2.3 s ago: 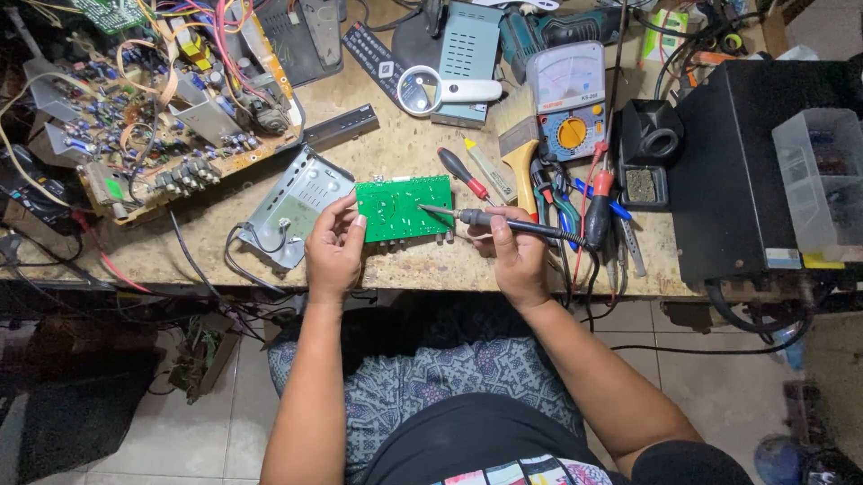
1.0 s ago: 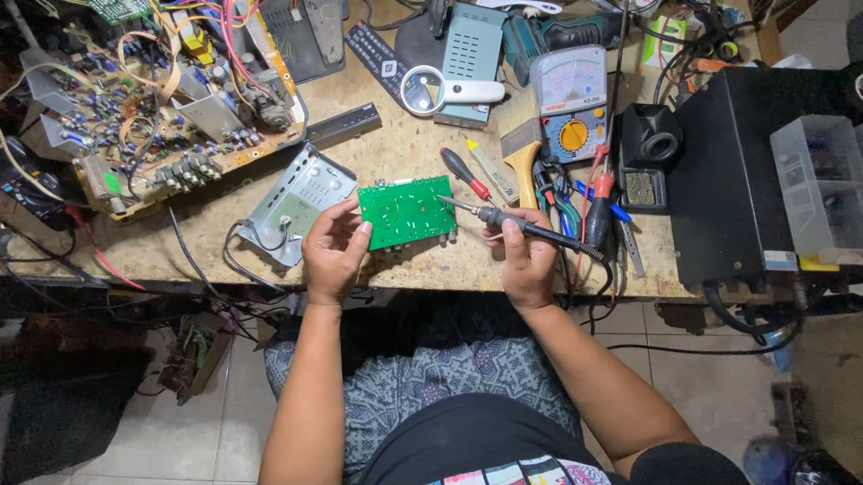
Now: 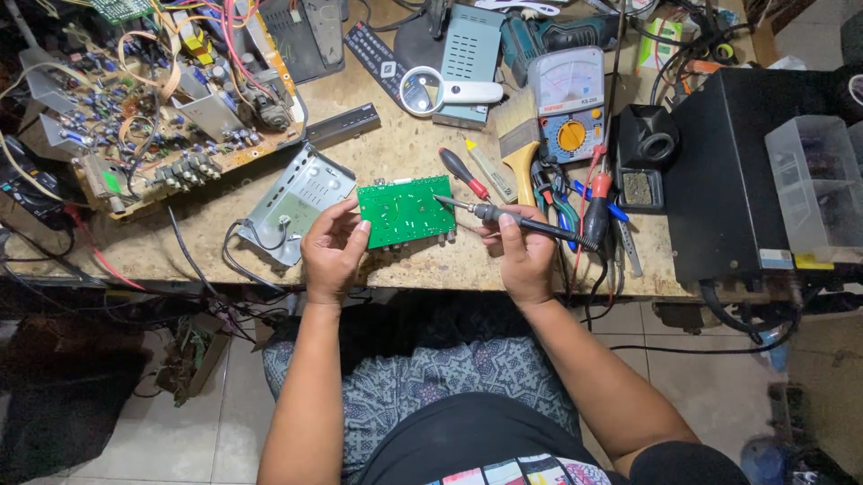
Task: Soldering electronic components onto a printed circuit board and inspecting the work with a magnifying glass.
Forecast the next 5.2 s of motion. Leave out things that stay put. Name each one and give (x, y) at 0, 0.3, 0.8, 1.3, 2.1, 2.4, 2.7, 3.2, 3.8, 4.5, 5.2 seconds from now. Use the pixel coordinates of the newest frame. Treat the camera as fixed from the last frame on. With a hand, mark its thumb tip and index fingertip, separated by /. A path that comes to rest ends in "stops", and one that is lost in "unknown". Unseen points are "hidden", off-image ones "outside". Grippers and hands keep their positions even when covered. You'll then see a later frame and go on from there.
right hand: (508, 214)/(501, 209) (508, 211)/(501, 207) (506, 211)/(500, 209) (504, 212)/(500, 207) (506, 213)/(501, 204) (507, 213)/(503, 204) (497, 216)/(494, 207) (498, 215)/(495, 206) (489, 218)/(487, 204) stops

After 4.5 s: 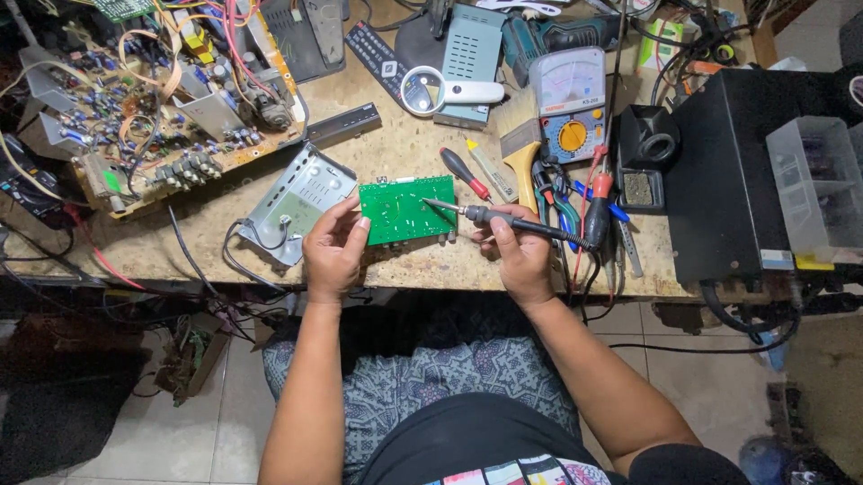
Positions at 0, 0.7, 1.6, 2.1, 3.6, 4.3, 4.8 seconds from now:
left hand: (364, 220)/(356, 198) (366, 222)/(356, 199) (365, 222)/(355, 198) (366, 221)/(356, 198) (396, 246)/(359, 188) stops

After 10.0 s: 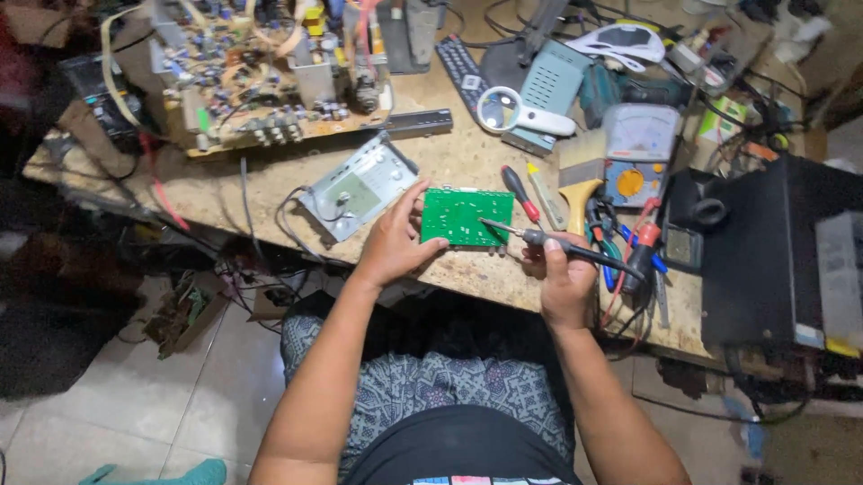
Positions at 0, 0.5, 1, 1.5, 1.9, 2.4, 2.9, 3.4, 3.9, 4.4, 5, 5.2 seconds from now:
black corded soldering iron: (557, 245) (557, 246) (602, 241) (546, 233) (541, 224) (530, 238) (524, 238) (530, 238) stops
left hand: (442, 248)/(425, 185) (445, 241)/(425, 181) (432, 233)/(414, 184) (428, 232)/(422, 188) (420, 218)/(432, 209) (428, 223)/(434, 210) (460, 247)/(438, 187) (461, 253)/(441, 186) (460, 254)/(440, 185) (458, 253)/(435, 183) (461, 253)/(438, 189) (462, 253)/(440, 189)
right hand: (551, 239)/(545, 234) (553, 241)/(546, 238) (591, 243)/(593, 225) (515, 234)/(532, 221) (509, 226)/(526, 212) (508, 244)/(512, 231) (500, 248)/(505, 229) (506, 247)/(514, 227) stops

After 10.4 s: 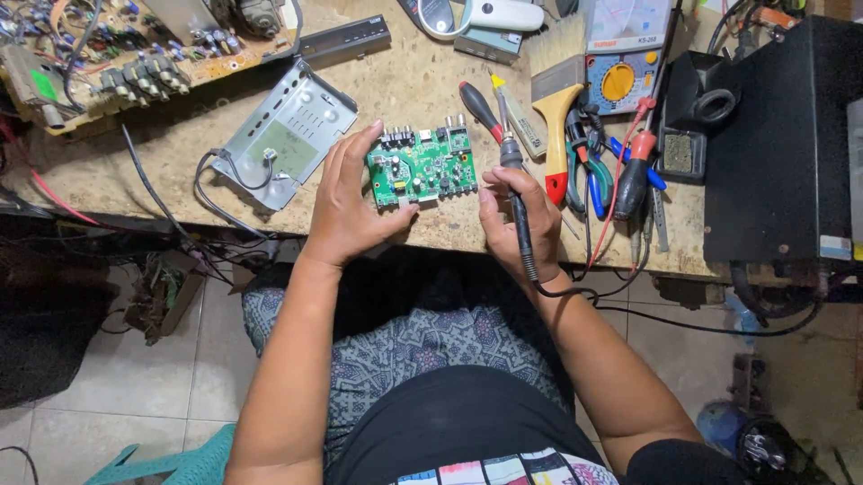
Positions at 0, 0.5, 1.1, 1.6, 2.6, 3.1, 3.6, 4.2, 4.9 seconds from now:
left hand: (414, 206)/(377, 121) (411, 206)/(365, 121) (414, 209)/(372, 125) (415, 211)/(378, 129) (408, 198)/(371, 128) (409, 198)/(368, 129) (408, 200)/(366, 129) (415, 201)/(364, 131) (415, 197)/(393, 155)

